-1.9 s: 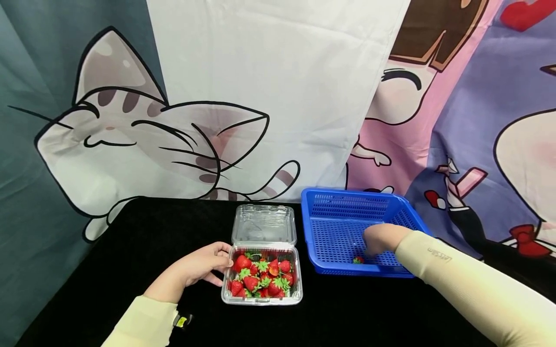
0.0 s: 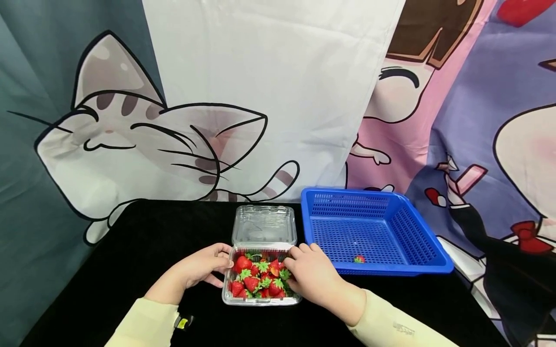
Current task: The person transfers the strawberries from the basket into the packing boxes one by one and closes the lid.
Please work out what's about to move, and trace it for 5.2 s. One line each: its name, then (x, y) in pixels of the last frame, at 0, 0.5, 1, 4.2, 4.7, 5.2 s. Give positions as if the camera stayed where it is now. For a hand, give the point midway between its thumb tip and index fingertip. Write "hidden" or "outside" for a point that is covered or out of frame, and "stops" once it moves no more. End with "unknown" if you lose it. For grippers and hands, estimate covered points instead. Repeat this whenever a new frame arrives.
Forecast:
red strawberry with green leaves: (360, 259) (360, 259) (360, 259) (360, 259) (355, 256) (353, 234)
right hand: (289, 277) (287, 278) (286, 275) (358, 261) (358, 258) (352, 240)

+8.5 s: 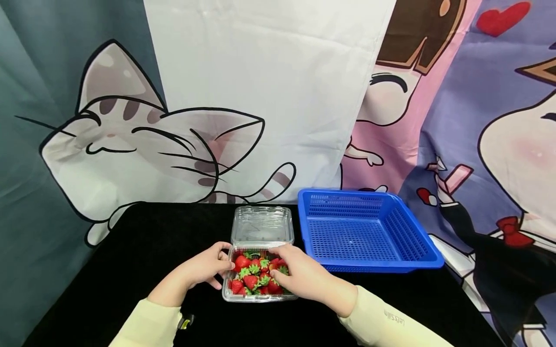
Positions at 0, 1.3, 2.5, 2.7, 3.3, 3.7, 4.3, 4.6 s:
left hand: (230, 258) (220, 254) (220, 240) (219, 238) (221, 239) (217, 239) (219, 257) (218, 263)
right hand: (269, 263) (281, 257) (281, 252) (281, 251) (282, 250) (288, 245) (290, 254) (291, 266)

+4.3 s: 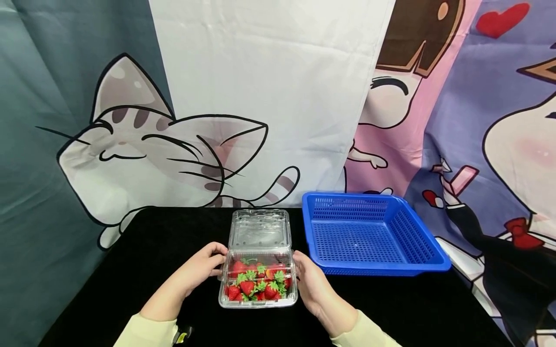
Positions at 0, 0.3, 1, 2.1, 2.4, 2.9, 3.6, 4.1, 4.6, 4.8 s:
left hand: (224, 259) (223, 265) (220, 283) (228, 284) (228, 285) (229, 285) (226, 283) (232, 255) (240, 250) (243, 250)
right hand: (293, 255) (294, 268) (292, 288) (294, 288) (294, 289) (295, 288) (297, 283) (297, 289) (300, 293) (301, 292)

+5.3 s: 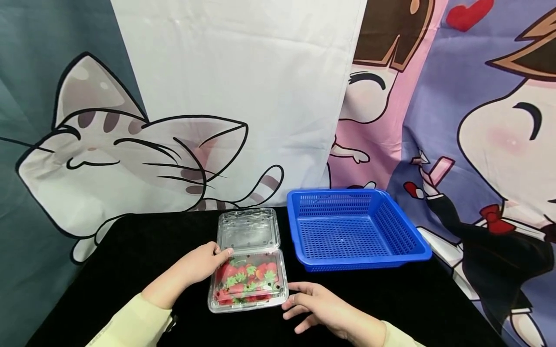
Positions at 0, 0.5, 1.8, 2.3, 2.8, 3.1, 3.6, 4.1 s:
left hand: (224, 258) (223, 259) (216, 262) (221, 259) (220, 265) (218, 270) stops

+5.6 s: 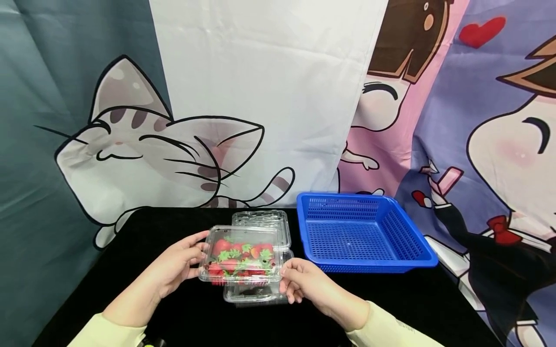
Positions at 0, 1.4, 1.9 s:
clear plastic clamshell box of strawberries: (242, 256) (179, 258) (179, 257)
left hand: (205, 245) (141, 253) (143, 253)
right hand: (279, 278) (212, 274) (207, 275)

